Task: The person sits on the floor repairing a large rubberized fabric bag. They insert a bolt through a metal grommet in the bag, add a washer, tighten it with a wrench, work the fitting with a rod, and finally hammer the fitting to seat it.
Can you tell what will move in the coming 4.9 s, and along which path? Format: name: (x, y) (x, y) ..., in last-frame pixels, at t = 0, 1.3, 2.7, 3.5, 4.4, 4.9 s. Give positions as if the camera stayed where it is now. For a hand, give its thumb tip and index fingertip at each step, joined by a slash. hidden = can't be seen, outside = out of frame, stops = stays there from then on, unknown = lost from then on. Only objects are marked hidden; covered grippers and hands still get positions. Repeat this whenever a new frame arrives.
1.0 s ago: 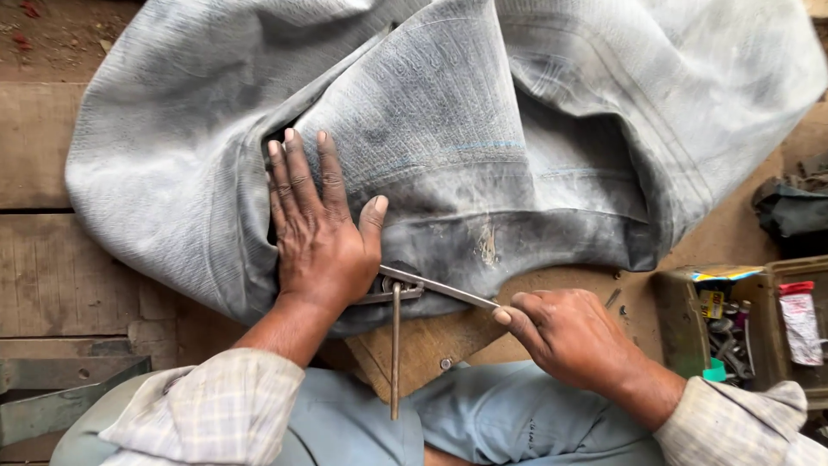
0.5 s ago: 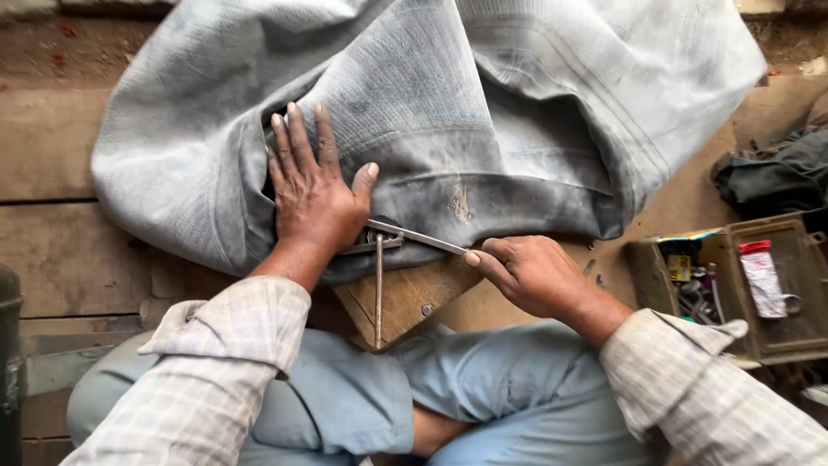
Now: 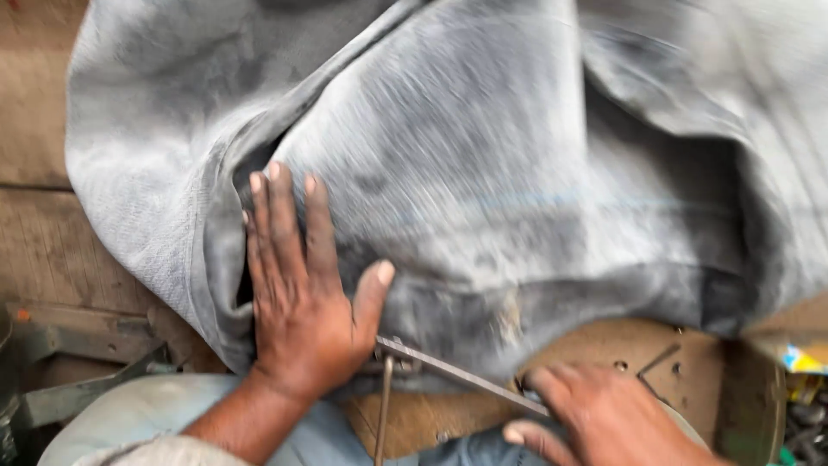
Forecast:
metal rod with looped end: (455, 373) (469, 340) (512, 339) (470, 298) (454, 290) (464, 290)
left hand: (382, 261)/(302, 179) (338, 170)/outside (360, 256)/(282, 148) (296, 216)/(163, 96) (229, 124)/(109, 84) (260, 135)/(111, 78)
right hand: (522, 429)/(538, 378) (575, 349)/(565, 345) (611, 364)/(594, 360) (530, 326)/(538, 307) (524, 302)/(535, 305) (528, 298)/(545, 302)

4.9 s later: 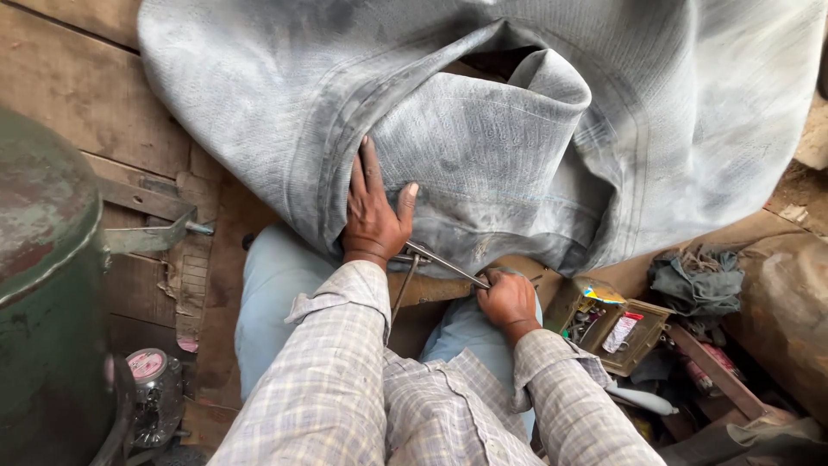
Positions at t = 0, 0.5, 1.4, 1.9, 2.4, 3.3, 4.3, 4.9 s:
metal rod with looped end: (442, 263) (444, 252) (453, 220) (479, 232) (462, 235) stops
left hand: (415, 184)/(363, 138) (410, 184)/(359, 139) (388, 171)/(329, 129) (406, 204)/(345, 160) (391, 206)/(341, 165) (369, 218)/(367, 191) unknown
right hand: (479, 278)/(485, 282) (478, 281)/(481, 277) (465, 277)/(473, 272) (476, 299)/(485, 288) (427, 239)/(447, 217) (433, 239)/(436, 211) (471, 267)/(486, 247) (436, 262)/(434, 227)

